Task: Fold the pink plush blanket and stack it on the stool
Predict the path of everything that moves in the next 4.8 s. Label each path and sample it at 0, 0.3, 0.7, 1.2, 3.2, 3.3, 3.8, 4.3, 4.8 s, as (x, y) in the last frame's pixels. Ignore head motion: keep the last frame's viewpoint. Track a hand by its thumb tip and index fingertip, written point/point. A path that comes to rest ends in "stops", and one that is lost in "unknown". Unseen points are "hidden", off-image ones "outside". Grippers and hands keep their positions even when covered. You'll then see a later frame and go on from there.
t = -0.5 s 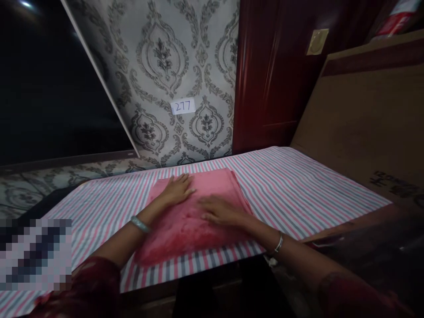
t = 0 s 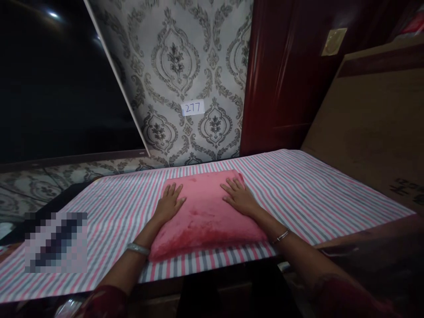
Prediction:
left hand: (182, 196)/(180, 185) (148, 222)/(154, 205) (155, 243)/(165, 223) (151, 251)/(163, 235) unknown
right hand: (222, 196)/(220, 184) (258, 205)/(252, 189) (262, 224)/(250, 206) (262, 232)/(248, 221) (226, 163)/(229, 157) (217, 166)/(216, 160) (209, 180)/(207, 173) (222, 173)/(222, 169) (223, 171)/(223, 166)

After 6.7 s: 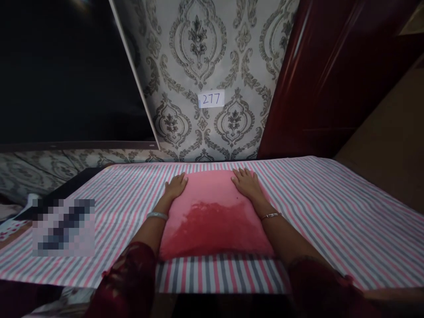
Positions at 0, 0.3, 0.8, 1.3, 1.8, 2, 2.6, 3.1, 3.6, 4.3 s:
left hand: (185, 178)/(185, 174) (192, 178)/(184, 169) (228, 230)/(228, 206) (225, 231)/(231, 211) (223, 221)/(227, 202) (223, 190)/(225, 179) (197, 179)/(195, 172) (194, 178)/(193, 172) (193, 178)/(191, 171) (190, 173)/(186, 180)
right hand: (234, 177)/(234, 171) (233, 177)/(234, 170) (223, 185)/(217, 176) (233, 179)/(232, 170) (227, 183)/(227, 171) (221, 194)/(222, 179) unknown

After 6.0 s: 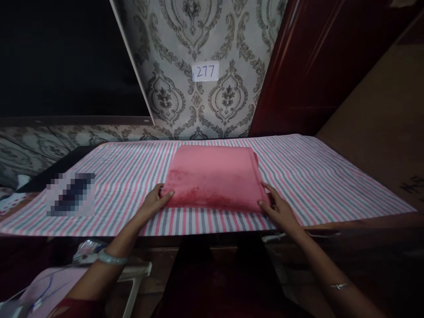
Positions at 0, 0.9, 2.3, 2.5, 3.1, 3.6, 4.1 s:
left hand: (173, 191)/(167, 188) (214, 209)/(223, 191) (187, 164)/(195, 157) (196, 162)/(199, 154) (191, 151)/(190, 147) (213, 195)/(218, 178) (212, 193)/(216, 178)
right hand: (258, 200)/(260, 184) (231, 168)/(232, 157) (184, 196)/(175, 182) (184, 201)/(174, 187) (185, 198)/(176, 186) (214, 161)/(210, 153) (224, 156)/(227, 147)

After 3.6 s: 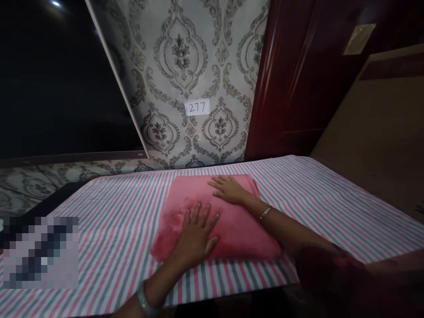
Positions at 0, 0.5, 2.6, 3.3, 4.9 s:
folded pink plush blanket: (215, 216) (215, 216) (214, 214) (211, 214) (213, 204)
left hand: (216, 237)/(219, 215) (215, 234)/(218, 214) (176, 203)/(174, 195) (174, 207)/(170, 195) (180, 210)/(167, 196)
right hand: (214, 193)/(209, 183) (224, 187)/(226, 176) (257, 206)/(253, 197) (252, 201)/(251, 188) (255, 200)/(258, 189)

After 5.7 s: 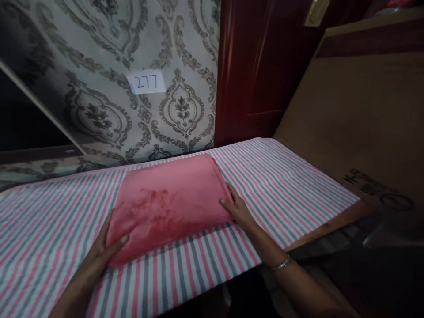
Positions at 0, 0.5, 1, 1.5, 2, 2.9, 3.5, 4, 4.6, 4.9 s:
folded pink plush blanket: (171, 205) (176, 205) (178, 230) stops
left hand: (129, 230)/(116, 210) (125, 238)/(111, 214) (117, 274)/(106, 241) (169, 245)/(161, 219) (173, 243)/(163, 219) (170, 242)/(162, 219) (169, 252)/(161, 228) (103, 275)/(117, 247) (146, 218)/(153, 200) (148, 199)/(150, 186)

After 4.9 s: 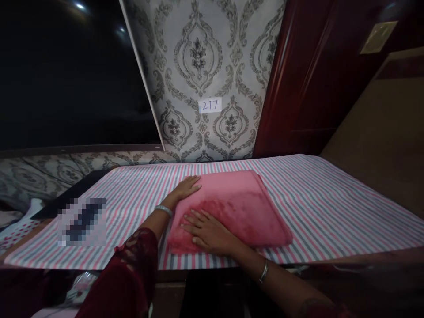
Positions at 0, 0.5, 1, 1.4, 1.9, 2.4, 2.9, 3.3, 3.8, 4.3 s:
left hand: (200, 185)/(200, 177) (214, 197)/(221, 190) (219, 188)/(222, 179) (216, 185)/(217, 175) (250, 199)/(257, 188) (249, 182)/(250, 172) (235, 184)/(230, 173) (198, 221)/(196, 202) (182, 213)/(173, 203) (189, 210)/(182, 201)
right hand: (191, 240)/(180, 226) (211, 241)/(199, 230) (223, 250)/(212, 232) (223, 249)/(211, 230) (239, 230)/(230, 216) unknown

